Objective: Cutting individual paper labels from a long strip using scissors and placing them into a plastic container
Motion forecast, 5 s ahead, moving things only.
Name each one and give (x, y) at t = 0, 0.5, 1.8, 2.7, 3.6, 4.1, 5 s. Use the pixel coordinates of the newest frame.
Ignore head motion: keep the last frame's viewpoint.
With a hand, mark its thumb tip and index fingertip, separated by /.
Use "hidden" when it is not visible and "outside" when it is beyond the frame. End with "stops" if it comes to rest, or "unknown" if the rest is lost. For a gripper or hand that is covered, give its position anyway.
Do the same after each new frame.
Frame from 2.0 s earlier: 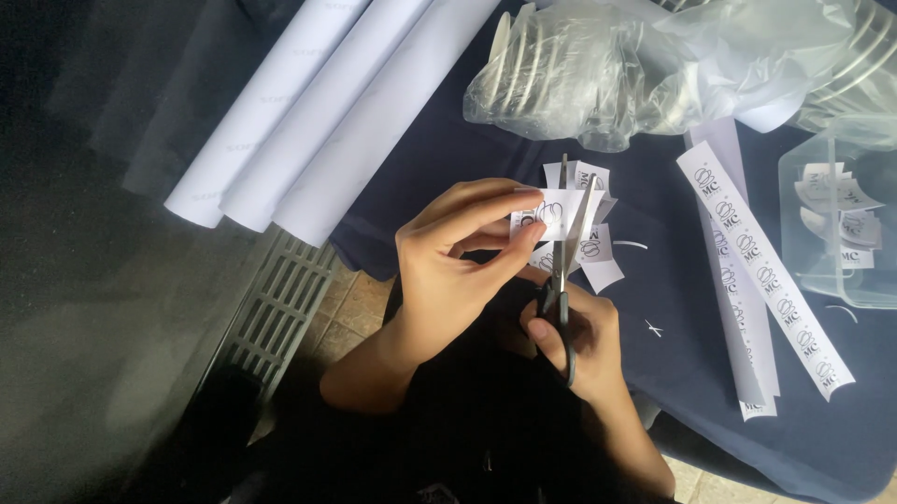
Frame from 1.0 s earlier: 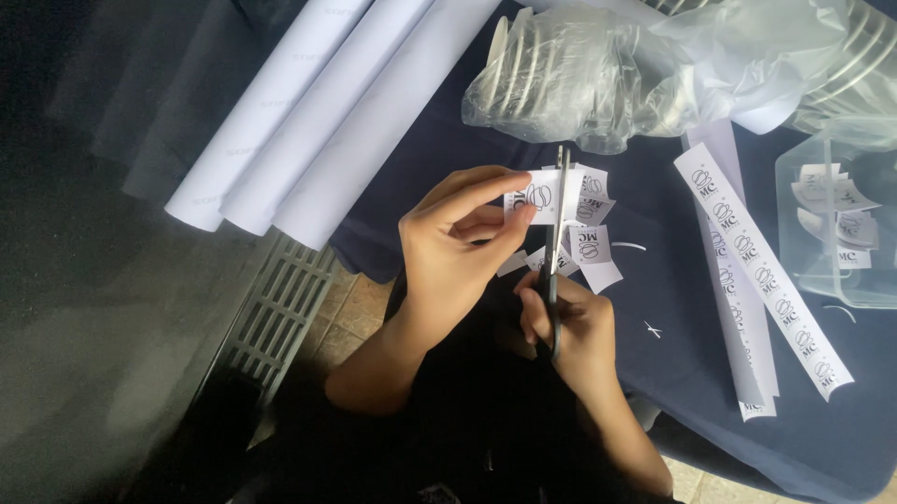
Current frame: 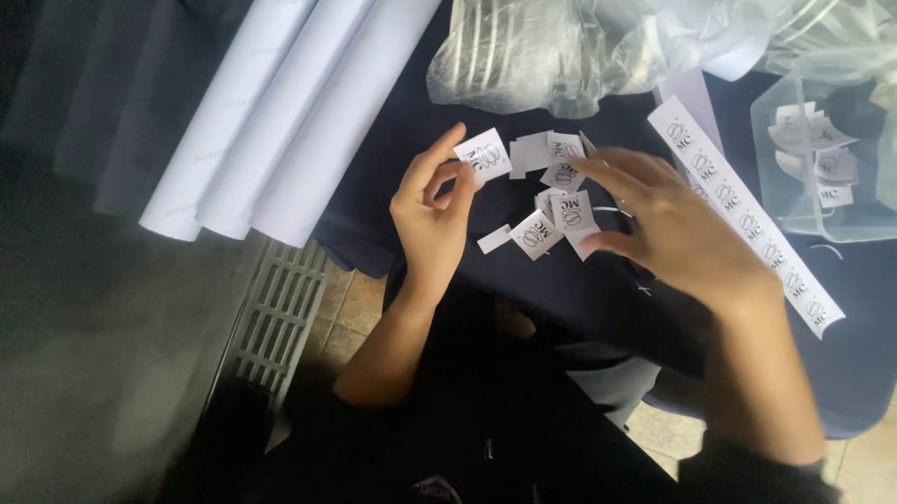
small bunch of cut paper labels: (482, 157) (531, 219) (521, 186) (510, 174) (635, 272) (862, 158) (864, 154)
left hand: (469, 168)/(460, 133) (535, 221)/(534, 189) (532, 181)/(528, 163) (512, 165)/(516, 131) (598, 286)/(593, 204) (663, 247)/(695, 221) (679, 233)/(706, 234)
right hand: (586, 247)/(571, 166) (564, 219)/(572, 186) (552, 164)/(557, 145) (569, 159)/(561, 150) (644, 284)/(655, 259) (872, 162)/outside outside

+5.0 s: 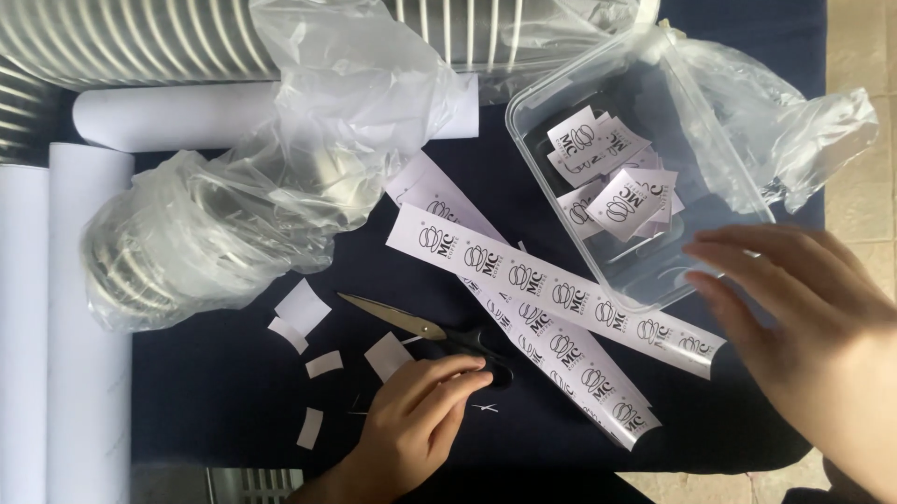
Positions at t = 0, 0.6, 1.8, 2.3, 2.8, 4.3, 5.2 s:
clear plastic container: (638, 168) (638, 168) (465, 318) (387, 349) (436, 301) (529, 264) (529, 264)
printed label strip: (554, 288) (540, 274) (529, 383) (529, 383) (600, 255) outside outside
pair of printed label strips: (533, 322) (533, 322) (533, 322) (533, 322) (592, 274) (59, 393) (33, 328)
left hand: (462, 383)/(487, 376) (462, 397)/(489, 390) (374, 478)/(275, 383) (310, 415)/(236, 350) (355, 367)/(281, 294) (70, 404)/(6, 386) (77, 336)/(22, 315)
right hand: (691, 275)/(692, 249) (627, 363)/(632, 309) (514, 482)/(506, 473) (539, 372)/(587, 265) (646, 312)/(683, 293) (371, 447)/(346, 431) (339, 478)/(307, 432)

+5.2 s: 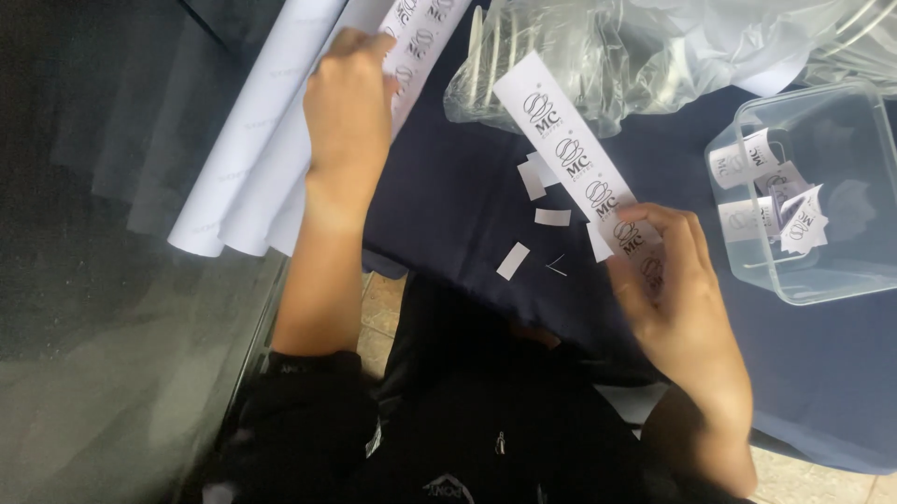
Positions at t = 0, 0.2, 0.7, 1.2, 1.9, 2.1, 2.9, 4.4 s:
black-handled scissors: (654, 208) (654, 208) (654, 208) (654, 208) (654, 208) (673, 241) (666, 325) (667, 233)
printed label strip: (596, 189) (622, 169) (647, 147) (644, 165) (524, 140) (514, 140) (505, 193) (532, 176)
pair of printed label strips: (411, 56) (419, 53) (423, 78) (443, 81) stops
left hand: (392, 91)/(391, 47) (370, 83)/(394, 64) (348, 92)/outside (499, 116)/(479, 65) (589, 214)/(597, 182) (613, 205)/(608, 165) (617, 216)/(600, 173) (621, 222)/(604, 186)
right hand: (623, 267)/(626, 216) (634, 257)/(651, 215) (641, 255)/(672, 216) (620, 238)/(647, 177) (689, 299)/(688, 261) (672, 300)/(688, 260) (628, 394)/(587, 328) (623, 322)/(595, 294)

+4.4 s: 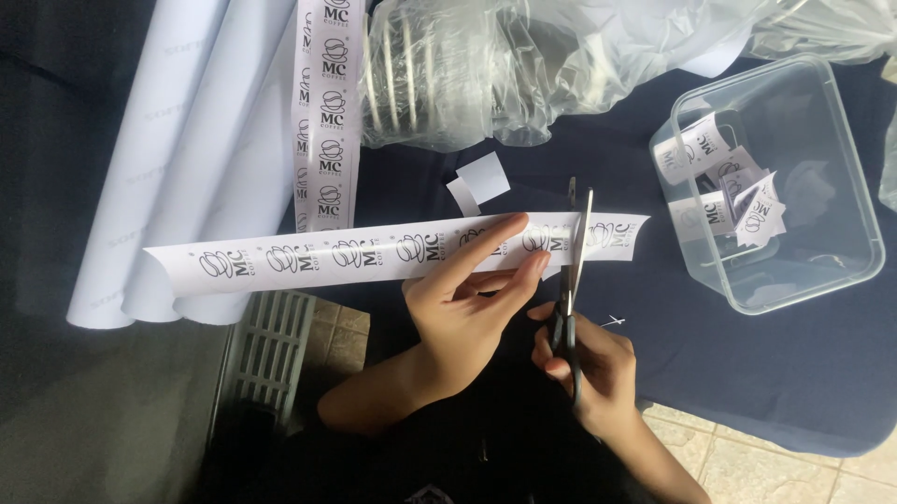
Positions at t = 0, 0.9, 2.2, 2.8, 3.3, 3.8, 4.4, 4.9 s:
black-handled scissors: (568, 301) (568, 326) (558, 311) (556, 300) (553, 295) (547, 330) (547, 325) (547, 317)
printed label strip: (404, 251) (396, 240) (415, 252) (411, 247) (386, 245) (407, 235) (438, 254) (438, 252)
left hand: (543, 258)/(517, 223) (510, 236)/(496, 199) (548, 254)/(533, 221) (545, 251)/(527, 214) (541, 246)/(522, 212) (501, 233)/(489, 194) (536, 252)/(529, 222) (536, 251)/(528, 220)
right hand: (556, 366)/(535, 323) (568, 396)/(525, 332) (553, 383)/(523, 323) (544, 367)/(525, 325) (528, 349)/(525, 322) (545, 401)/(510, 325) (546, 391)/(514, 333) (546, 383)/(514, 318)

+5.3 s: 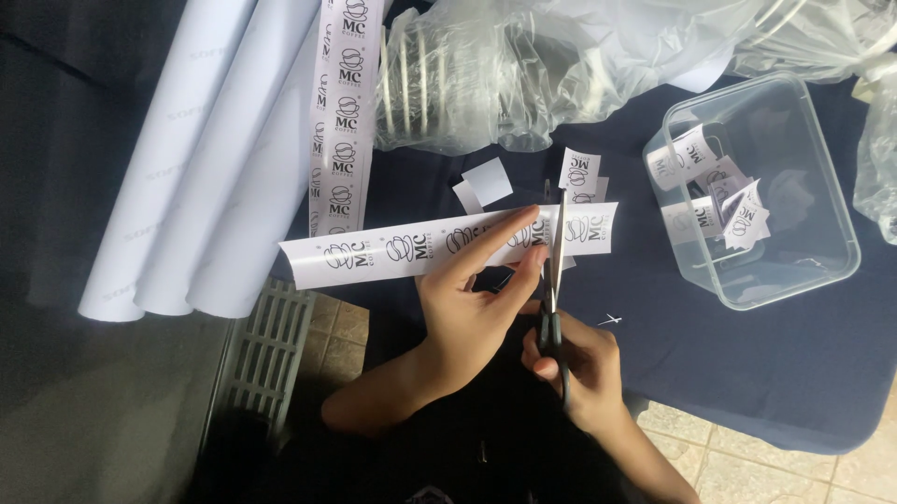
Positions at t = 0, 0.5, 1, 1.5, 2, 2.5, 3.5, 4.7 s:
black-handled scissors: (552, 297) (549, 288) (572, 309) (547, 311) (551, 306) (547, 300) (544, 287) (549, 316)
printed label strip: (448, 245) (439, 237) (421, 240) (474, 235) (477, 242) (474, 240) (456, 232) (458, 229)
left hand: (538, 245)/(530, 212) (538, 241)/(529, 206) (486, 244)/(512, 189) (531, 247)/(521, 222) (536, 252)/(524, 228) (534, 247)/(519, 227) (532, 239)/(517, 215) (500, 239)/(488, 206)
right hand: (544, 365)/(517, 322) (531, 354)/(521, 332) (570, 380)/(524, 314) (545, 391)/(508, 321) (543, 381)/(507, 317) (543, 372)/(507, 319) (526, 358)/(513, 347) (551, 391)/(506, 327)

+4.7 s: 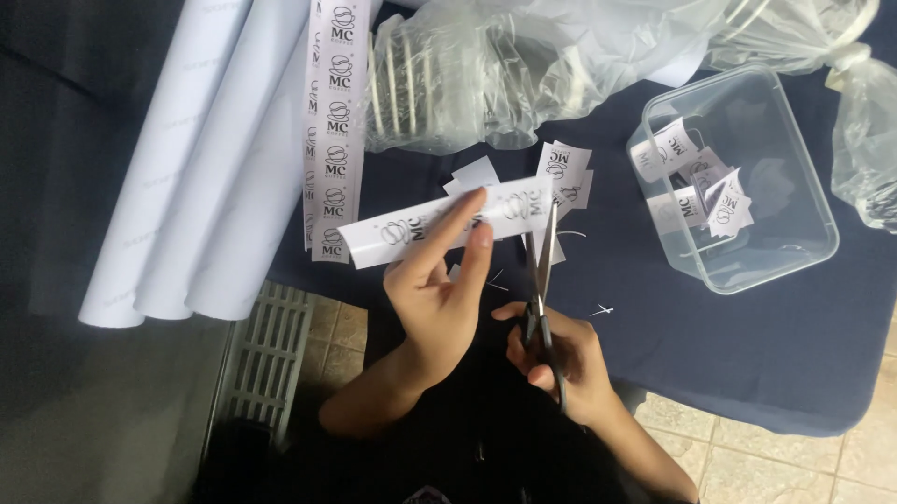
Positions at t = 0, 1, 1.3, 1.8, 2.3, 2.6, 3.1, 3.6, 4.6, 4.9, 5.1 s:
black-handled scissors: (538, 305) (537, 298) (536, 298) (534, 292) (531, 284) (531, 282) (541, 290) (526, 307) (533, 299) stops
printed label strip: (446, 223) (498, 237) (496, 236) (496, 236) (490, 231) (462, 231) (462, 212) (498, 222) (522, 236) stops
left hand: (486, 231)/(474, 199) (522, 247)/(504, 227) (522, 247)/(500, 225) (522, 246)/(504, 226) (516, 240)/(498, 221) (517, 239)/(496, 217) (484, 228)/(463, 200) (493, 237)/(480, 213) (517, 249)/(506, 225) stops
right hand: (540, 376)/(498, 319) (537, 370)/(497, 316) (532, 369)/(495, 311) (530, 363)/(496, 315) (518, 355)/(503, 337) (509, 350)/(502, 340) (518, 358)/(503, 299) (523, 379)/(485, 314) (527, 370)/(494, 310) (526, 370)/(494, 311) (523, 367)/(495, 329)

